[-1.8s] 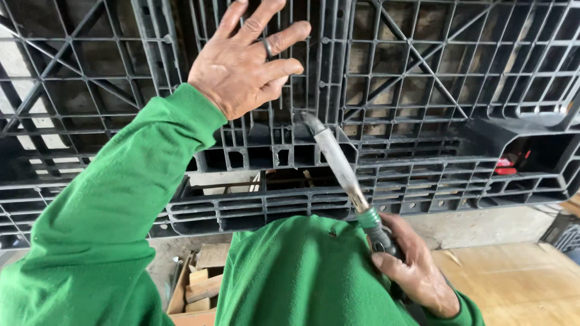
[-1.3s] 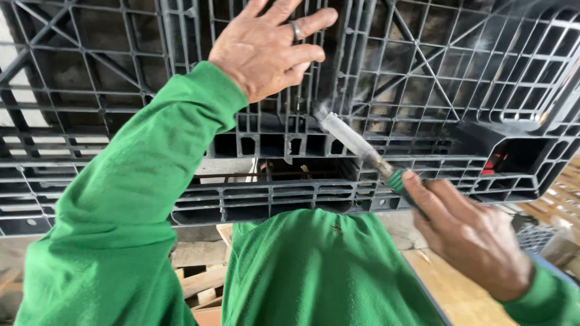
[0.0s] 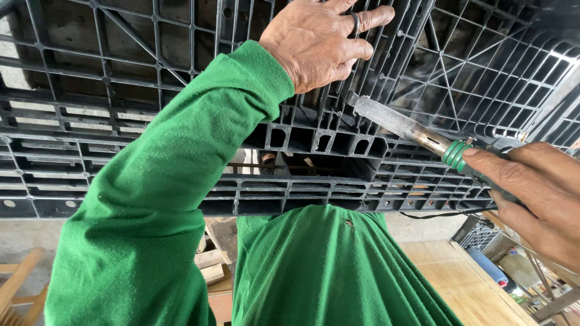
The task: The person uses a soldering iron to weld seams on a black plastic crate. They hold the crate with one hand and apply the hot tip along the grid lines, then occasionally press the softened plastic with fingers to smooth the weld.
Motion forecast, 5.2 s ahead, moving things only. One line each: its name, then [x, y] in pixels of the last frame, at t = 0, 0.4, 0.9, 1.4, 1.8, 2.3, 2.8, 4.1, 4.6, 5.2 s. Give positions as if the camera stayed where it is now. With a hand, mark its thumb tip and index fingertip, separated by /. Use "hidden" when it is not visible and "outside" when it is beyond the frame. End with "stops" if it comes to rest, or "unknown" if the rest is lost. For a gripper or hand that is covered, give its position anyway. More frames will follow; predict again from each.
soldering iron with green collar and black handle: [441, 148] [443, 146] [443, 146] [443, 153] [430, 165] [434, 150] [434, 153] [431, 158] [431, 157] [436, 153]
left hand: [352, 62]/[357, 53] [353, 60]/[359, 51] [353, 60]/[359, 51] [347, 61]/[352, 50] [349, 56]/[351, 47] [342, 65]/[345, 54] [347, 62]/[351, 51] [343, 63]/[349, 52] [341, 61]/[344, 52] [344, 59]/[348, 49]
right hand: [511, 194]/[487, 166] [509, 195]/[481, 160] [514, 199]/[496, 176] [499, 212]/[493, 193] [481, 232]/[458, 184] [480, 205]/[458, 161] [491, 207]/[459, 169] [484, 209]/[450, 174] [478, 206]/[448, 174] [494, 203]/[450, 170]

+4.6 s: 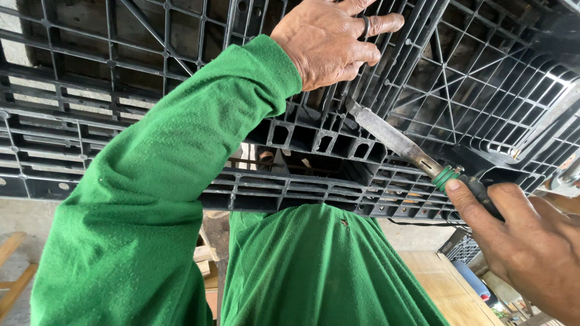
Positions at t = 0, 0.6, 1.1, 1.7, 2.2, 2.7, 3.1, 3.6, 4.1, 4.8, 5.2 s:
soldering iron with green collar and black handle: [434, 170] [439, 167] [438, 164] [436, 165] [442, 177] [441, 165] [438, 168] [428, 171] [430, 169] [373, 209] [369, 193]
left hand: [354, 68]/[358, 59] [357, 67]/[362, 57] [354, 67]/[357, 59] [356, 69]/[362, 57] [358, 65]/[362, 58] [357, 65]/[360, 59] [355, 65]/[358, 58] [355, 66]/[359, 58] [353, 68]/[356, 57] [332, 72]/[348, 62] [320, 62]/[338, 64]
right hand: [477, 222]/[449, 188] [493, 220]/[452, 185] [475, 229]/[451, 179] [479, 229]/[452, 183] [500, 232]/[491, 215] [483, 218]/[469, 191] [477, 232]/[462, 187] [473, 222]/[447, 183] [476, 218]/[444, 181] [398, 251]/[376, 233] [397, 221]/[374, 226]

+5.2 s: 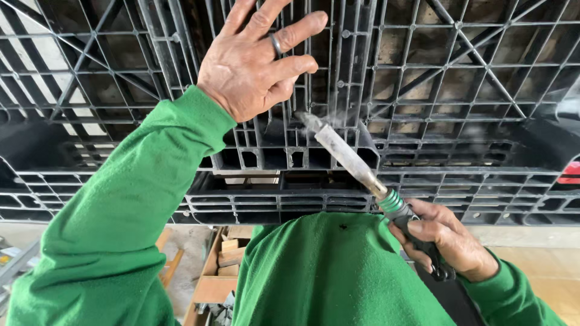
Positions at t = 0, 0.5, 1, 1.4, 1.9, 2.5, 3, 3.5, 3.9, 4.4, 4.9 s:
soldering iron with green collar and black handle: [382, 193] [407, 210] [401, 193] [391, 172] [383, 169] [391, 196] [355, 218] [349, 192] [347, 212] [335, 207] [332, 208]
left hand: [276, 74]/[295, 69] [283, 71]/[295, 67] [288, 67]/[301, 62] [297, 72]/[303, 64] [295, 75]/[302, 65] [275, 70]/[289, 68] [269, 62]/[288, 66] [264, 64]/[283, 70] [264, 67]/[283, 69] [267, 63]/[290, 67] [272, 64]/[292, 68]
right hand: [416, 224]/[395, 229] [427, 262]/[437, 206] [478, 257]/[421, 208] [476, 234]/[405, 190] [467, 222]/[401, 185] [425, 256]/[424, 199] [373, 253]/[369, 250] [369, 224]/[359, 224] [364, 240]/[350, 219] [352, 233]/[339, 208] [350, 232]/[332, 215]

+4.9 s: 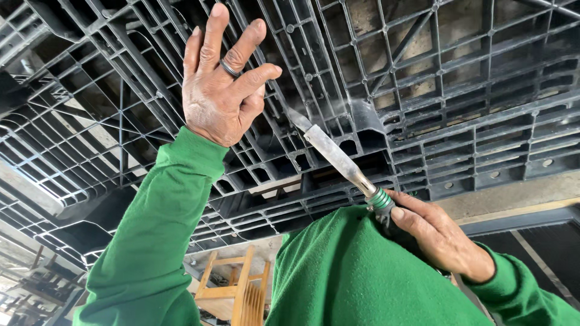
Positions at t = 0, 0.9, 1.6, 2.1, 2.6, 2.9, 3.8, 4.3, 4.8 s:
soldering iron with green collar and black handle: [371, 192] [385, 175] [470, 204] [512, 211] outside outside hidden hidden hidden
left hand: [256, 78]/[275, 73] [255, 83]/[265, 79] [254, 73]/[264, 67] [261, 64]/[270, 52] [251, 47]/[245, 42] [245, 45]/[195, 6] [246, 73]/[230, 64] [284, 63]/[227, 12] [334, 74]/[280, 30]
right hand: [396, 212]/[375, 199] [429, 187]/[400, 205] [480, 270]/[449, 212] [507, 274]/[490, 216] outside outside unknown

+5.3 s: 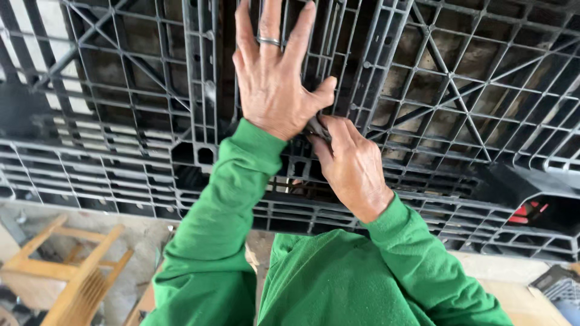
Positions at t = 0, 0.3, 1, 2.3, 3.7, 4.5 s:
small metal utility knife: [319, 129] [324, 136] [330, 143] [318, 140] [347, 126] [321, 202]
left hand: [327, 81]/[308, 14] [328, 80]/[307, 13] [344, 79]/[320, 6] [334, 84]/[312, 12] [336, 66]/outside [339, 63]/outside
right hand: [316, 141]/[323, 120] [327, 138]/[333, 118] [334, 118]/[335, 131] [319, 124]/[316, 129] [347, 134]/[347, 118] [327, 211]/[324, 194]

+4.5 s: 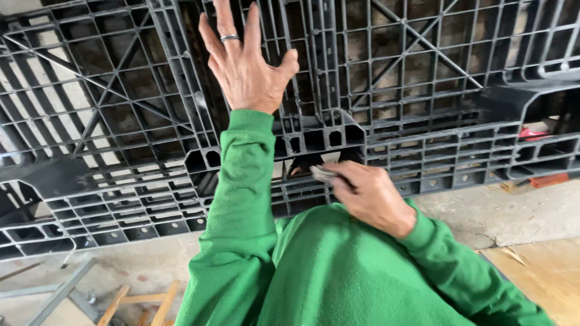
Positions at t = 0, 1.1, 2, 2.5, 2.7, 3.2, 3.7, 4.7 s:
small metal utility knife: [330, 177] outside hidden hidden hidden hidden hidden hidden
left hand: [293, 53]/[254, 7] outside [380, 122]/[366, 110] [346, 131]/[339, 121] [348, 137]/[342, 119] [344, 114]/[333, 121] [349, 113]/[339, 97] [367, 136]/[347, 99]
right hand: [338, 182]/[330, 168] outside [457, 91]/[433, 94] [363, 106]/[367, 124] [363, 106]/[360, 122] [366, 115]/[363, 124] [377, 102]/[365, 118] [494, 105]/[470, 113]

